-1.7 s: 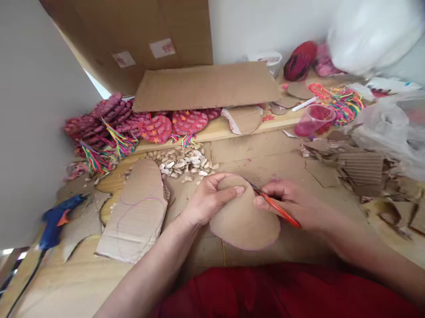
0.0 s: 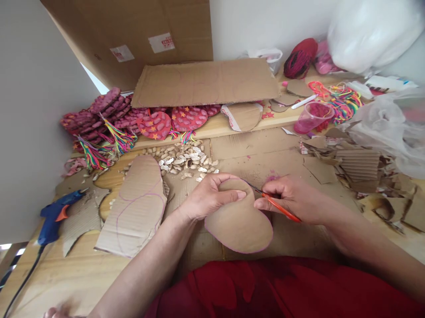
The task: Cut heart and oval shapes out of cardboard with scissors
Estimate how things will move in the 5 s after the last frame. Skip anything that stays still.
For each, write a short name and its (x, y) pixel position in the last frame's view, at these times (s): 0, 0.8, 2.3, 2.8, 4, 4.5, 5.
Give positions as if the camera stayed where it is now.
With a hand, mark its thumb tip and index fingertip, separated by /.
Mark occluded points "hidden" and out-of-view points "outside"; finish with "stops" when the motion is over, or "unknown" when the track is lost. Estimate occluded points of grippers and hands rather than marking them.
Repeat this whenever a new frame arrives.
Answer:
cardboard heart cutout: (239, 220) (245, 195) (246, 182) (246, 178) (246, 175) (247, 161) (243, 164)
orange-handled scissors: (272, 202) (278, 176) (288, 162) (293, 160) (296, 159) (295, 157) (288, 159)
left hand: (247, 194)/(246, 190) (237, 175)/(229, 164) (230, 167)/(220, 158) (229, 167)/(217, 156) (230, 167)/(217, 154) (237, 174)/(230, 163) (242, 176)/(233, 170)
right hand: (253, 207)/(276, 210) (260, 186)/(266, 187) (264, 166)/(267, 159) (270, 161)/(268, 153) (269, 159)/(273, 150) (268, 159)/(275, 156) (267, 158)/(271, 161)

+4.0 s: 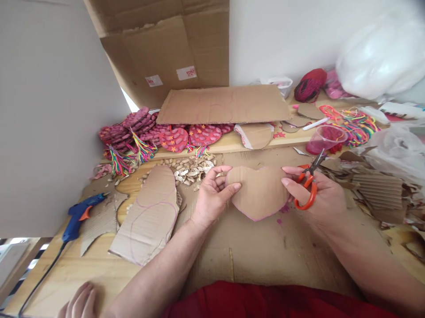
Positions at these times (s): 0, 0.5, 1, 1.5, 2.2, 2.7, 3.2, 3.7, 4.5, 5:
cardboard heart cutout: (258, 192) (259, 179) (256, 181) (261, 178) (264, 179) (268, 176) (268, 178) (264, 185) (267, 178) (260, 175)
left hand: (242, 183)/(229, 169) (249, 189)/(241, 178) (253, 192)/(244, 186) (261, 204)/(248, 180) (264, 212)/(259, 187) (260, 206)/(257, 187) (256, 195)/(253, 193) (253, 192)/(250, 183) (253, 197)/(244, 170) (261, 199)/(244, 182)
right hand: (281, 178)/(284, 169) (279, 177)/(286, 175) (278, 177)/(283, 180) (281, 177)/(288, 185) (282, 177)/(288, 183) (284, 178)/(289, 183) (282, 180)/(288, 187) (283, 179)/(291, 189) (285, 177)/(289, 185) (279, 178)/(282, 182)

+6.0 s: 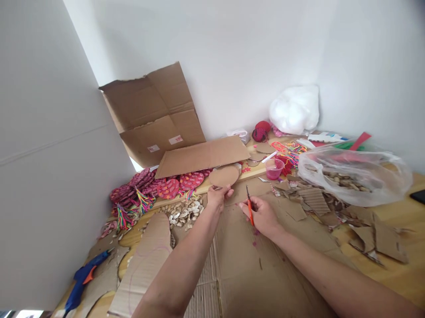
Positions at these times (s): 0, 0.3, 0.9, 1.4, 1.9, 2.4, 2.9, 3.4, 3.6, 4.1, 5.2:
cardboard heart cutout: (224, 176) (225, 172) (199, 191) stops
orange-handled scissors: (250, 206) (249, 206) (251, 205) (251, 204) (250, 205) (258, 202) (263, 196) stops
cardboard piece with purple outlines: (145, 263) (145, 263) (145, 263) (154, 261) (159, 259) (243, 241) (249, 229) (253, 224) stops
pile of small beige chips: (185, 213) (185, 213) (185, 213) (185, 213) (185, 213) (185, 213) (185, 213) (156, 231) (155, 232) (156, 230) (149, 237)
left hand: (226, 179)/(222, 180) (225, 175)/(225, 175) (197, 225)/(196, 229) (156, 264)/(137, 244) (144, 253)/(152, 246) (210, 239)/(231, 247) (221, 227)/(236, 219) (194, 207)/(198, 199) (194, 205)/(200, 199) (198, 205)/(202, 203) (179, 209)/(182, 205)
right hand: (238, 205)/(243, 208) (237, 206)/(242, 208) (238, 205)/(243, 206) (239, 205)/(243, 205) (237, 205)/(243, 206) (246, 209)/(244, 207) (252, 200)/(253, 205) (251, 200)/(249, 199) stops

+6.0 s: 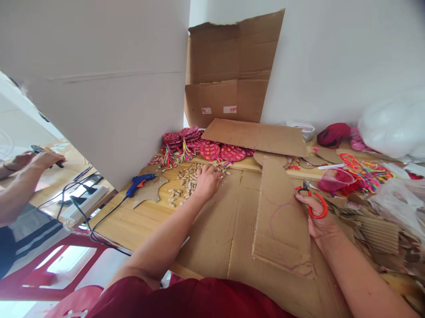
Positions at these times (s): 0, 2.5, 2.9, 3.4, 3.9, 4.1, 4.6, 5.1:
orange-handled scissors: (311, 198) (296, 220) (304, 202) (308, 202) (306, 201) (306, 202) (300, 201) (301, 204)
cardboard piece with purple outlines: (283, 217) (271, 168) (244, 171) (261, 180) (259, 190) (259, 191) (255, 197) (254, 198)
left hand: (221, 179)/(224, 176) (267, 179)/(273, 186) (243, 182)/(252, 200) (214, 163)/(225, 168) (225, 170)/(231, 174) (232, 176)/(233, 179) (237, 180)/(234, 184) (239, 180)/(234, 180)
right hand: (295, 197)/(291, 193) (290, 197)/(290, 200) (292, 192)/(290, 196) (289, 194)/(288, 194) (289, 195)/(292, 200) (287, 193)/(291, 197) (283, 194)/(287, 198) (283, 197)/(286, 199)

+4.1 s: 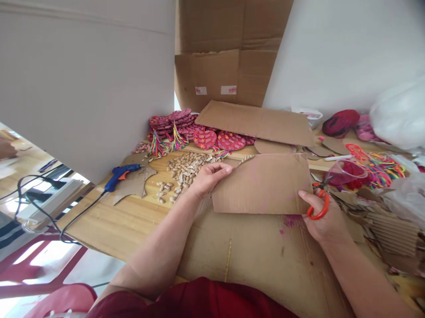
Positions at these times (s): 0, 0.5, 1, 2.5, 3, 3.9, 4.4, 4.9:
orange-handled scissors: (319, 200) (313, 199) (312, 201) (330, 199) (329, 200) (309, 200) (315, 202) (329, 201)
cardboard piece with purple outlines: (263, 185) (258, 193) (257, 194) (266, 181) (264, 171) (291, 167) (296, 168) (298, 169)
left hand: (233, 169)/(232, 171) (238, 173)/(233, 177) (240, 173)/(234, 173) (220, 156)/(223, 170) (235, 171)/(235, 171) (247, 176)/(251, 180) (251, 184)/(250, 184) (248, 179)/(250, 183)
right hand: (296, 189)/(301, 193) (292, 191)/(295, 194) (290, 193)/(293, 194) (307, 189)/(307, 188) (325, 183)/(315, 188) (289, 193)/(289, 199) (298, 189)/(301, 195) (313, 185)/(323, 193)

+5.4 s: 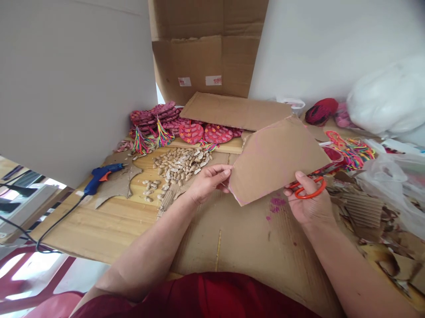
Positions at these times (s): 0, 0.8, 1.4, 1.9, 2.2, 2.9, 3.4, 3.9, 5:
orange-handled scissors: (308, 185) (303, 185) (303, 184) (305, 184) (303, 184) (338, 190) (341, 189) (329, 184) (317, 187)
cardboard piece with purple outlines: (279, 159) (263, 174) (265, 170) (271, 163) (273, 164) (281, 170) (280, 163) (270, 165) (273, 167)
left hand: (231, 170)/(235, 171) (231, 176)/(228, 181) (234, 183)/(238, 173) (237, 185)/(239, 171) (244, 194)/(243, 178) (251, 194)/(247, 187) (254, 200)/(249, 182) (255, 202)/(252, 179) (222, 162)/(224, 151)
right hand: (292, 173)/(302, 178) (283, 179)/(289, 185) (284, 175)/(293, 180) (289, 173)/(296, 178) (288, 173)/(296, 179) (326, 167)/(322, 162) (352, 164)/(323, 160) (304, 174)/(303, 172) (302, 168)/(303, 168)

